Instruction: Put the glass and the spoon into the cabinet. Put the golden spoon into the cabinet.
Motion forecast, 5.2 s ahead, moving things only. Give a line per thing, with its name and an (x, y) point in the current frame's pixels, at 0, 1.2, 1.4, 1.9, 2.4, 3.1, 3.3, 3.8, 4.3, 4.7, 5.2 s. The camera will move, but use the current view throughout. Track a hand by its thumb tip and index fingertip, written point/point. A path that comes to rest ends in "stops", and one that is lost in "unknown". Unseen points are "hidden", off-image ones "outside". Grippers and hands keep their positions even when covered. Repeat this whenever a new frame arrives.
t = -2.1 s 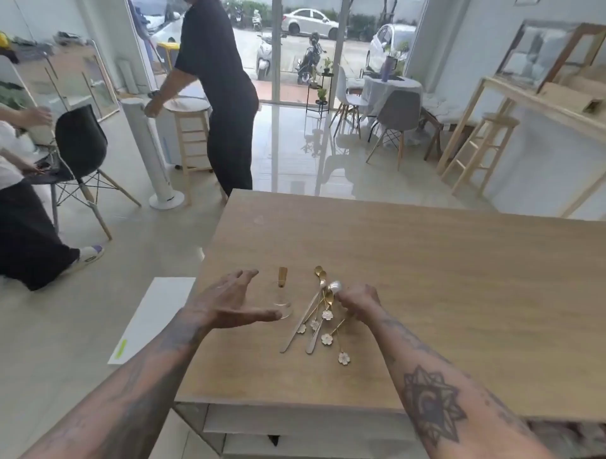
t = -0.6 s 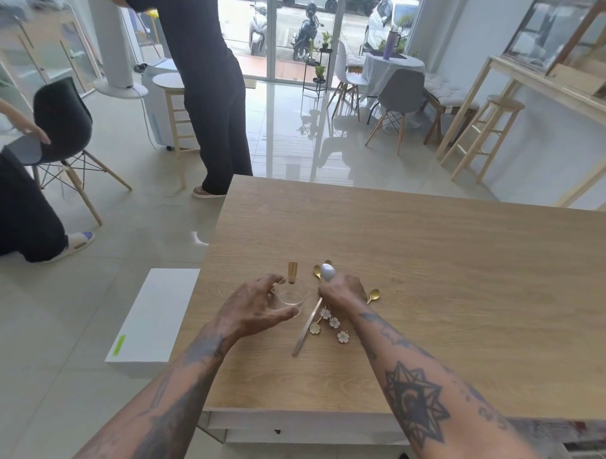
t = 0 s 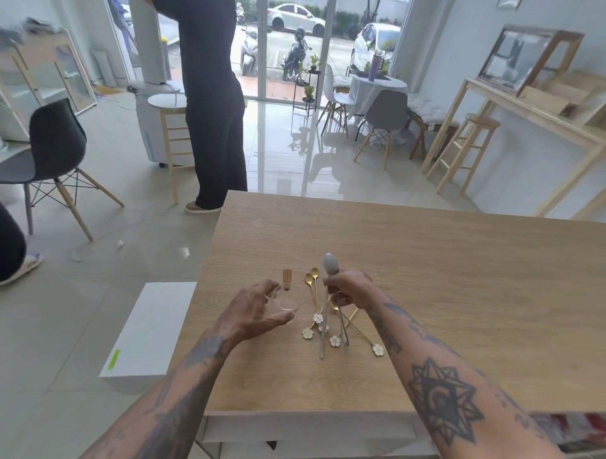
small glass cup with wooden handle: (285, 300) outside outside outside (245, 374) (236, 379) (243, 388) stops
pair of long silver spoons: (329, 303) outside outside outside (274, 391) (271, 398) stops
left hand: (292, 314)/(280, 285) outside outside outside (255, 380)/(239, 366) (244, 392)/(226, 378) (237, 415)/(229, 406) outside (287, 321)/(285, 324) (319, 289)/(307, 304) (314, 288)/(309, 291)
right hand: (326, 284)/(329, 285) outside/(459, 458) outside outside (275, 361)/(272, 371) (271, 365)/(276, 368) (295, 388)/(292, 395) outside (429, 343)/(421, 346) (348, 318)/(361, 319) (362, 318)/(357, 326)

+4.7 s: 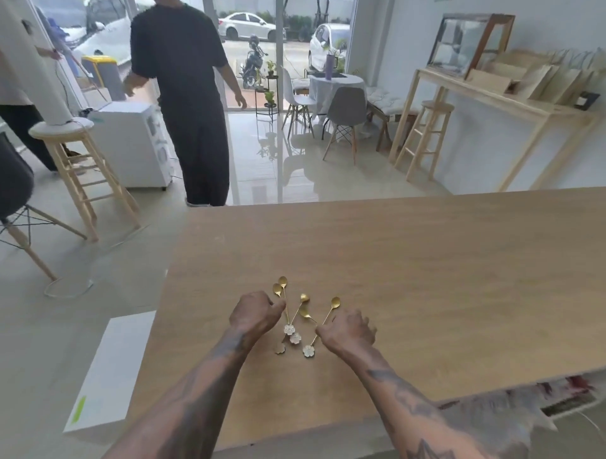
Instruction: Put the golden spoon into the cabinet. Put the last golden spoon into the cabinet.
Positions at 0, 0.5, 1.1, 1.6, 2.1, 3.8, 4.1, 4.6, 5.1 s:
pair of golden flower-handled spoons: (286, 310) (278, 313) (263, 300) (326, 361) outside (272, 440) stops
pair of golden flower-handled spoons: (320, 327) (327, 333) (352, 317) (507, 386) outside (290, 422) stops
left hand: (283, 299)/(273, 317) (281, 299)/(275, 303) (268, 288)/(266, 308) (339, 337)/(328, 367) outside (252, 409)/(242, 412) outside (220, 451)/(219, 455) (228, 343)/(224, 321)
right hand: (317, 324)/(332, 322) (333, 321)/(328, 331) (348, 301)/(356, 317) (469, 340)/(534, 395) outside (304, 389)/(303, 396) (338, 435)/(341, 451) (404, 379)/(398, 386) (300, 317)/(300, 327)

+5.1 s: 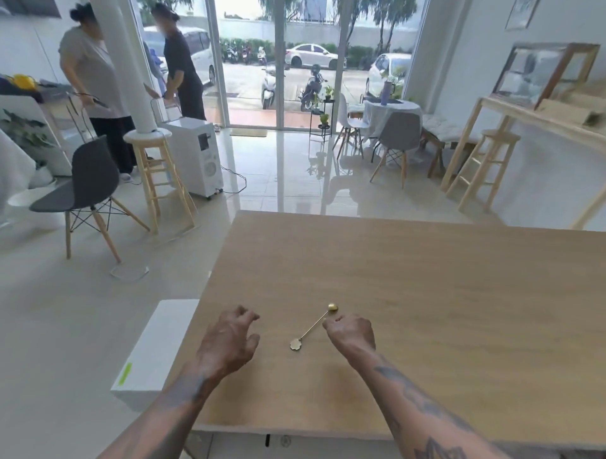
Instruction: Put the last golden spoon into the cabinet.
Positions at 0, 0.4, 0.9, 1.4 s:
single golden flower-handled spoon: (314, 326) (313, 330) (338, 347) outside
left hand: (259, 332)/(259, 312) (267, 331)/(259, 303) (269, 359)/(256, 326) outside
right hand: (330, 321)/(329, 331) (318, 314)/(326, 318) (341, 333)/(348, 348) outside

